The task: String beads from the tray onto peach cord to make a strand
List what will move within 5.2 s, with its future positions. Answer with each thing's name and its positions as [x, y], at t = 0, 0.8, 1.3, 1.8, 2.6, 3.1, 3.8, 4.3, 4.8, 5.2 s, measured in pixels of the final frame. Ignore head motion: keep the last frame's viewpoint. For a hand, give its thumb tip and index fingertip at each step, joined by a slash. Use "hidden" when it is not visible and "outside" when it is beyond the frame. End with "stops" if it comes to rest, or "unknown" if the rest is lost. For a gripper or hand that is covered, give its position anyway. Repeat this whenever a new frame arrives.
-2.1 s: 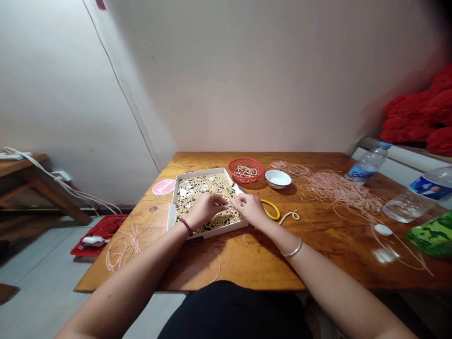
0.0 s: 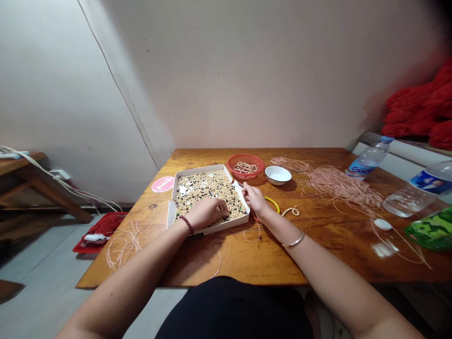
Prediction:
peach cord strand with small beads: [253, 213] [231, 199] [230, 200] [232, 195] stops
left hand: [228, 213]/[226, 214] [231, 201]/[225, 200] [225, 200]/[222, 200] [229, 197]/[225, 196] [227, 197]/[226, 196] [226, 198]/[225, 199] [228, 196]/[222, 188] stops
right hand: [242, 182]/[244, 194] [232, 195]/[241, 203] [230, 197]/[238, 204] [232, 192]/[240, 201] [234, 193]/[241, 202] [233, 195]/[241, 202] [234, 191]/[242, 201] stops

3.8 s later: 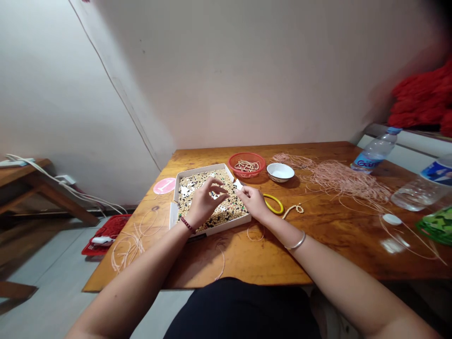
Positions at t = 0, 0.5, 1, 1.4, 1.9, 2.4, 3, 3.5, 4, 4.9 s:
peach cord strand with small beads: [235, 194] [236, 195] [236, 194] [236, 194] [235, 194] [234, 197] [254, 210] [254, 212] [234, 198] [233, 197]
left hand: [230, 196]/[224, 187] [232, 196]/[225, 190] [231, 196]/[224, 189] [232, 197]/[225, 190] [232, 197]/[226, 190] [234, 203]/[229, 201] [224, 201]/[219, 203] [230, 216]/[229, 216] [231, 199]/[226, 199] [230, 197]/[223, 198]
right hand: [236, 190]/[244, 199] [235, 191]/[243, 200] [235, 190]/[244, 199] [236, 190]/[244, 199] [235, 191]/[243, 200] [232, 193]/[230, 201] [239, 184]/[242, 193] [240, 183]/[246, 194] [235, 195]/[241, 199] [234, 194]/[241, 198]

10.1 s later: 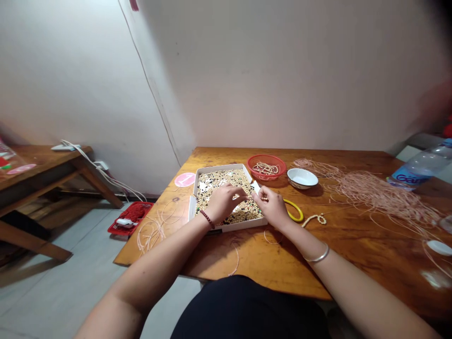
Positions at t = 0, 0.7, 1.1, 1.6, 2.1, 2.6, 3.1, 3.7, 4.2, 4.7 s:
left hand: [249, 197]/[244, 198] [251, 199]/[245, 199] [252, 198]/[247, 198] [251, 196]/[247, 195] [249, 196]/[245, 195] [249, 198]/[245, 197] [251, 199]/[245, 189] [250, 199]/[245, 189] [250, 199]/[245, 190] [252, 201]/[247, 193]
right hand: [252, 194]/[261, 201] [252, 194]/[260, 202] [252, 194]/[255, 202] [253, 193]/[262, 201] [253, 193]/[260, 201] [249, 196]/[249, 199] [253, 195]/[257, 200] [256, 195]/[259, 200] [256, 195]/[261, 200] [254, 197]/[254, 198]

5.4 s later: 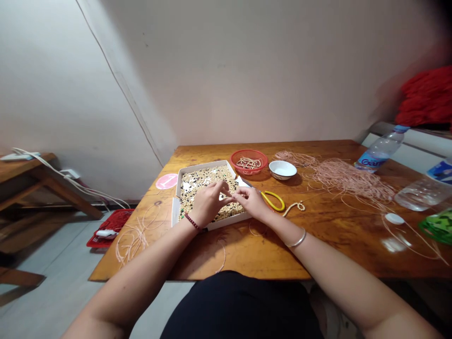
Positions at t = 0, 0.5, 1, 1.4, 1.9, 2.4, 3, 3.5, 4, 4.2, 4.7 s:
left hand: [235, 198]/[227, 191] [235, 196]/[223, 189] [235, 197]/[224, 190] [233, 195]/[225, 189] [233, 195]/[230, 189] [234, 198]/[232, 197] [230, 209]/[222, 207] [232, 201]/[231, 199] [233, 197]/[231, 195] stops
right hand: [234, 195]/[235, 201] [234, 191]/[241, 197] [232, 194]/[242, 198] [233, 191]/[241, 197] [234, 191]/[236, 195] [237, 187]/[232, 196] [236, 187]/[235, 195] [234, 192]/[240, 197] stops

